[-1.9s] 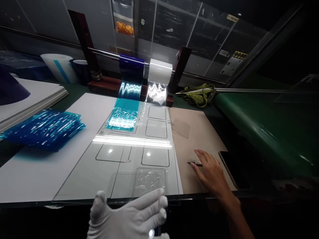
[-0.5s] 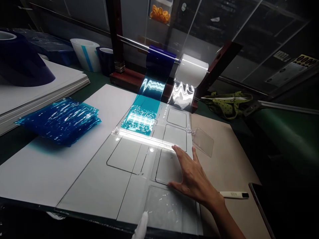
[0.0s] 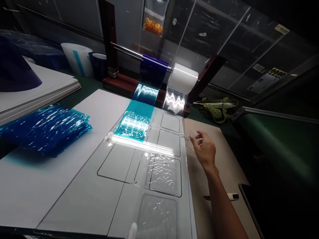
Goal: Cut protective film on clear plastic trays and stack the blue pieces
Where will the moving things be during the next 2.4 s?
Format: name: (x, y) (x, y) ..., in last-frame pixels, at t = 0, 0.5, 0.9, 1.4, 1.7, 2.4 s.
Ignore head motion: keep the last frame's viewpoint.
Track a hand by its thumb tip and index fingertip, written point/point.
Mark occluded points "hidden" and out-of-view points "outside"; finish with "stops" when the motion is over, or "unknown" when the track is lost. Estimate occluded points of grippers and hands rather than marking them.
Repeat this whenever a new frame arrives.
clear plastic tray: (191, 141) (208, 159) (217, 227) (199, 228) (207, 234) (199, 228)
right hand: (190, 136)/(194, 132) (235, 164)/(225, 163) outside/(244, 234) outside outside outside

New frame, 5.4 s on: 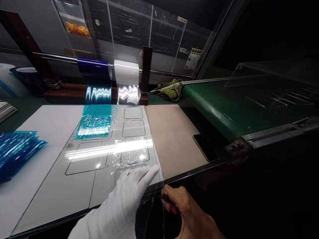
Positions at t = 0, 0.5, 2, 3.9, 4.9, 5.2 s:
slim utility knife: (165, 198) (182, 190) (179, 149) (177, 148) (134, 158) (147, 157)
right hand: outside/(164, 216) outside/(181, 217) (139, 180)/(146, 150) (174, 144)/(176, 143) (123, 160)/(124, 166) (138, 157)/(138, 163)

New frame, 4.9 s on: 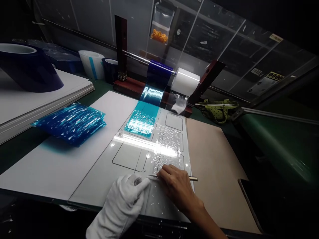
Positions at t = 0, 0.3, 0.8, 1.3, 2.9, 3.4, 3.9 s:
slim utility knife: (174, 177) (187, 182) (210, 190) (212, 176) (207, 158) (207, 171) (190, 155)
right hand: (163, 173)/(162, 181) (177, 177)/(177, 185) (198, 185)/(197, 192) (197, 169)/(196, 173) (197, 152)/(196, 158) (199, 166)/(197, 168) (178, 151)/(177, 151)

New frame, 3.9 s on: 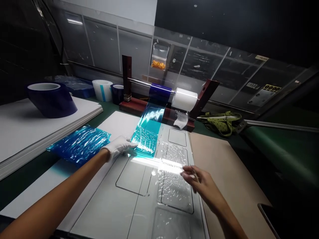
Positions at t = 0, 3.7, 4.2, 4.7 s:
slim utility knife: (195, 175) hidden hidden (218, 220)
blue film-covered tray: (144, 142) (117, 219) stops

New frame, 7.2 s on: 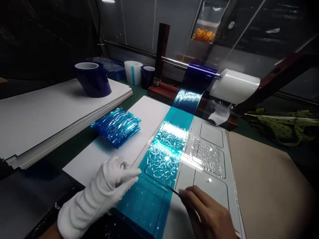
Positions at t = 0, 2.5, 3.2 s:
left hand: (134, 173)/(141, 170) (147, 144)/(148, 148) (147, 144)/(152, 142)

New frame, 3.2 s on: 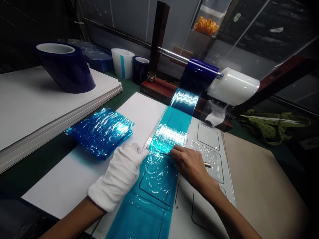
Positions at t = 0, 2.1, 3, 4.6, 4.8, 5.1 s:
slim utility knife: (187, 159) hidden (197, 230) hidden hidden hidden
blue film-covered tray: (142, 220) (93, 200) (99, 132) hidden hidden hidden
blue film-covered tray: (159, 177) (159, 177) (159, 177) (112, 149) (109, 125) (106, 124)
left hand: (142, 153)/(147, 149) (53, 193)/(73, 176) (130, 193)/(113, 164) (86, 153)/(92, 142) (74, 121)/(81, 118) (86, 108)/(85, 106)

